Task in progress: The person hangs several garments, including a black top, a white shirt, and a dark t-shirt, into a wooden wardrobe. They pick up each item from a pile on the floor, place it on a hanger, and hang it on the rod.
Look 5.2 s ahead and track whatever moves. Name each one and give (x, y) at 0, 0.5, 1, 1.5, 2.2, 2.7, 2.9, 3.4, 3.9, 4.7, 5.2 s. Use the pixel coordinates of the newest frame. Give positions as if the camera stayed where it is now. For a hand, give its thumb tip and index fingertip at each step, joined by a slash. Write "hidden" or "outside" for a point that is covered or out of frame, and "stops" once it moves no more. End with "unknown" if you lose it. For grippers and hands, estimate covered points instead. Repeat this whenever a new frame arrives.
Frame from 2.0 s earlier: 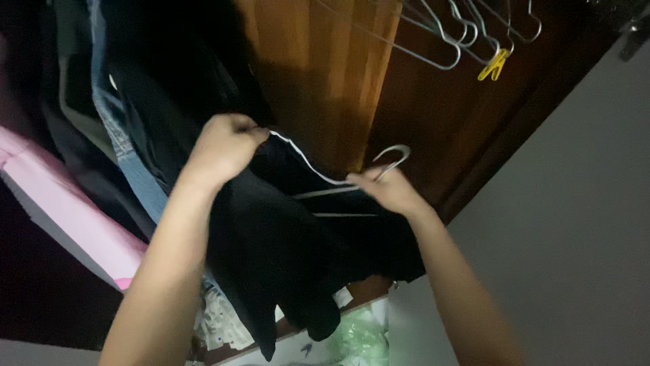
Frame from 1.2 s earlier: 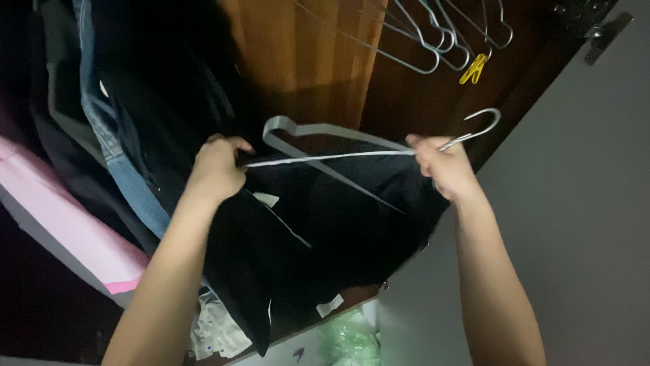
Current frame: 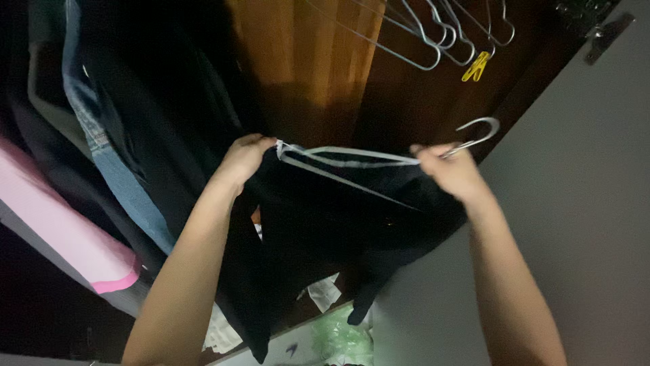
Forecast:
black garment with white trim: (340, 224) (344, 233) (343, 257) (362, 297) (353, 284) (356, 289) (352, 292) (349, 288) (342, 278) (339, 254) (343, 252)
wire hanger: (396, 181) (380, 184) (357, 224) (378, 281) (346, 264) (367, 269) (366, 269) (365, 263) (361, 258) (363, 226) (363, 221)
left hand: (272, 139)/(274, 141) (291, 203)/(291, 190) (280, 213)/(278, 204) (285, 222)/(291, 219) (263, 232)/(256, 222) (290, 241)/(289, 235) (290, 242)/(289, 237) (288, 244)/(288, 237) (290, 245)/(288, 237) (288, 230)/(284, 228) (283, 228)/(283, 229)
right hand: (418, 154)/(433, 173) (376, 157)/(395, 179) (408, 209)/(379, 185) (336, 276)/(326, 237) (390, 200)/(390, 213) (370, 203)/(365, 218) (367, 211)/(378, 222) (368, 224)/(386, 229) (380, 235)/(387, 227) (397, 191)/(400, 186) (368, 175)/(365, 172)

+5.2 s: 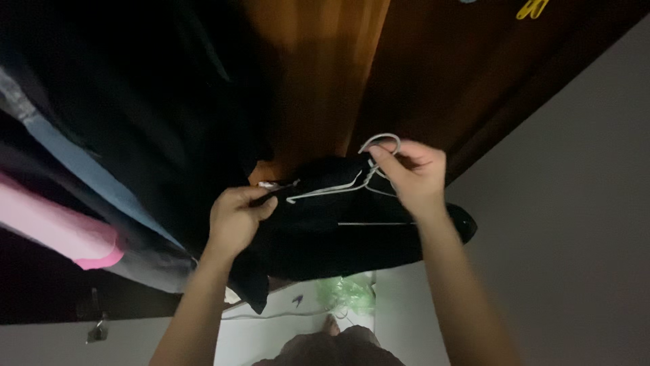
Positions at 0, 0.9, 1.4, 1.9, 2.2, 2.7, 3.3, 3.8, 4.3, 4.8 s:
black garment with white trim: (340, 232) (329, 236) (318, 200) (314, 169) (330, 162) (355, 170) (326, 178) (298, 189) (250, 142) (241, 89)
wire hanger: (364, 200) (336, 194) (300, 139) (248, 28) (234, 21) (348, 80) (320, 128) (286, 145) (193, 41) outside
left hand: (276, 201)/(275, 202) (281, 165)/(269, 147) (274, 106)/(287, 97) (224, 51)/(232, 55) (275, 136)/(228, 117) (223, 108)/(226, 114) (204, 76)/(199, 85) (228, 120)/(221, 114) outside outside
right hand: (375, 151)/(373, 147) (354, 185)/(354, 188) (302, 125)/(294, 124) (282, 6)/(278, 11) (292, 10)/outside (400, 83)/(386, 34) (371, 138)/(359, 97) (307, 143)/(293, 109) (196, 10)/outside outside

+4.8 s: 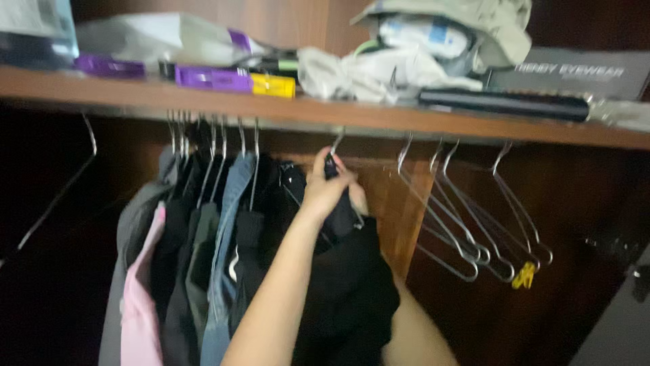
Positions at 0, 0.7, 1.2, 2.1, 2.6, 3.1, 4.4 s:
black garment with white trim: (345, 290) (325, 292) (335, 300) (319, 272) (319, 272) (319, 272) hidden
wire hanger: (325, 198) (329, 204) (342, 179) (328, 186) (328, 186) (328, 186) hidden
wire hanger: (406, 208) (406, 208) (406, 208) (417, 185) (424, 190) (436, 199) outside
left hand: (352, 175)/(332, 151) (333, 193)/(330, 173) (367, 210)/(362, 200) (408, 213)/(407, 210) (409, 223)/(405, 220) (407, 211)/(395, 212) outside
right hand: (336, 190)/(334, 177) (327, 185)/(328, 168) (349, 205)/(347, 196) (444, 204)/(455, 204) (439, 205)/(437, 205) (442, 211)/(440, 212) outside

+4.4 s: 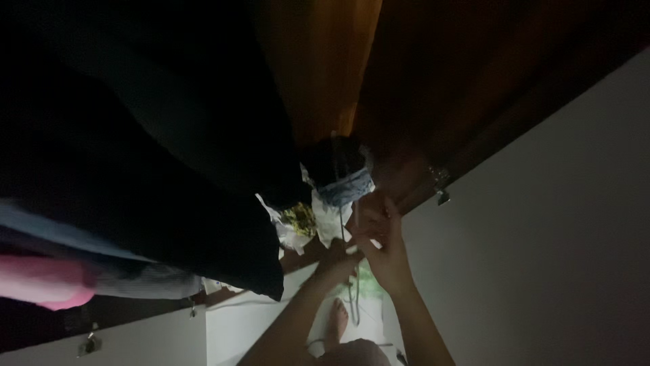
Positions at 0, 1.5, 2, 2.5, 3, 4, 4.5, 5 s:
wire hanger: (350, 234) (362, 239) (352, 224) (348, 193) (365, 262) (358, 288) (412, 306) (459, 300)
black garment with drawstring: (333, 160) (333, 160) (333, 160) (333, 160) (308, 196) (335, 273) (364, 282) (392, 286)
left hand: (367, 251)/(350, 245) (328, 237)/(324, 221) (332, 218)/(327, 207) (306, 220)/(308, 214) (304, 223)/(309, 219) (317, 309)/(316, 281) (342, 309)/(316, 247) (348, 259)/(343, 254)
right hand: (361, 233)/(386, 197) (377, 230)/(376, 226) (350, 197)/(359, 185) (325, 161)/(334, 163) (335, 250)/(332, 245) (358, 267)/(358, 269) (423, 264)/(424, 267) (468, 258)/(477, 267)

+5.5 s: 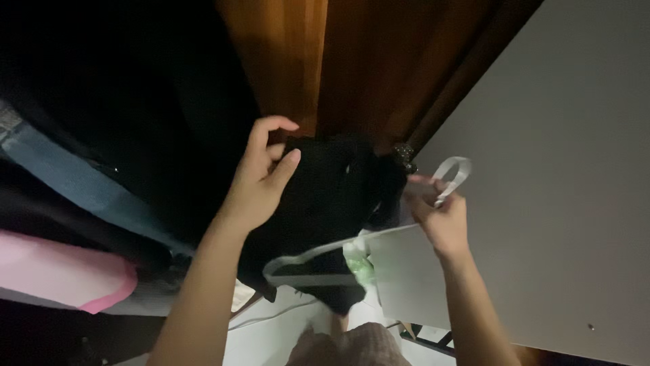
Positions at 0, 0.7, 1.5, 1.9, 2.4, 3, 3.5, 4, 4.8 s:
wire hanger: (391, 244) (451, 239) (426, 127) (349, 199) (400, 168) (353, 228) (333, 233) (322, 245) (405, 272)
black garment with drawstring: (320, 213) (322, 241) (274, 272) (316, 273) (289, 262) (319, 260) (328, 248) (319, 259) (366, 261)
left hand: (296, 157)/(292, 128) (273, 211)/(265, 226) (292, 249)/(275, 247) (273, 235)/(260, 238) (288, 258)/(268, 264) (264, 256)/(252, 262) (287, 247)/(267, 220) (279, 241)/(269, 223) (337, 257)/(339, 241)
right hand: (407, 201)/(407, 191) (411, 153)/(423, 163) (409, 117)/(392, 136) (377, 158)/(369, 181) (442, 138)/(432, 153) (366, 187)/(366, 206) (326, 201)/(330, 215) (308, 224)/(314, 228) (422, 215)/(418, 228)

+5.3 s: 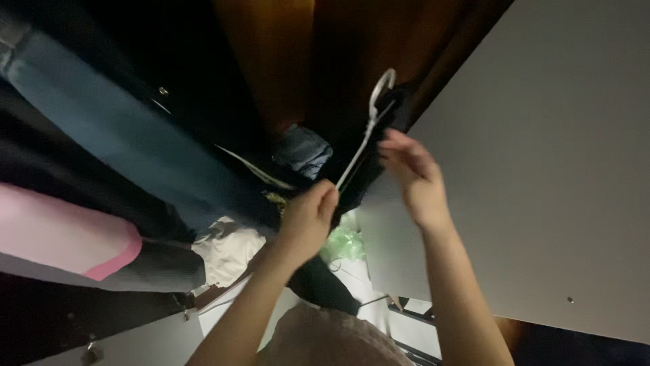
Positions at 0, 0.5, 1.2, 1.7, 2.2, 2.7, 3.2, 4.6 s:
wire hanger: (350, 173) (354, 172) (316, 194) (304, 196) (327, 196) (317, 200) (328, 208) (330, 211)
black garment with drawstring: (335, 219) (343, 205) (321, 215) (330, 233) (337, 218) (334, 219) (333, 225) (335, 228)
left hand: (337, 196)/(333, 200) (330, 200)/(320, 210) (320, 238)/(321, 186) (318, 218)/(306, 214) (338, 232)/(334, 202) (310, 217)/(302, 215) (320, 219)/(308, 223) (325, 217)/(318, 218)
right hand: (393, 160)/(390, 140) (331, 216)/(341, 201) (343, 213)/(345, 227) (399, 257)/(420, 286) (370, 192)/(375, 192) (377, 189)/(388, 196) (323, 160)/(322, 157) (329, 179)/(328, 173)

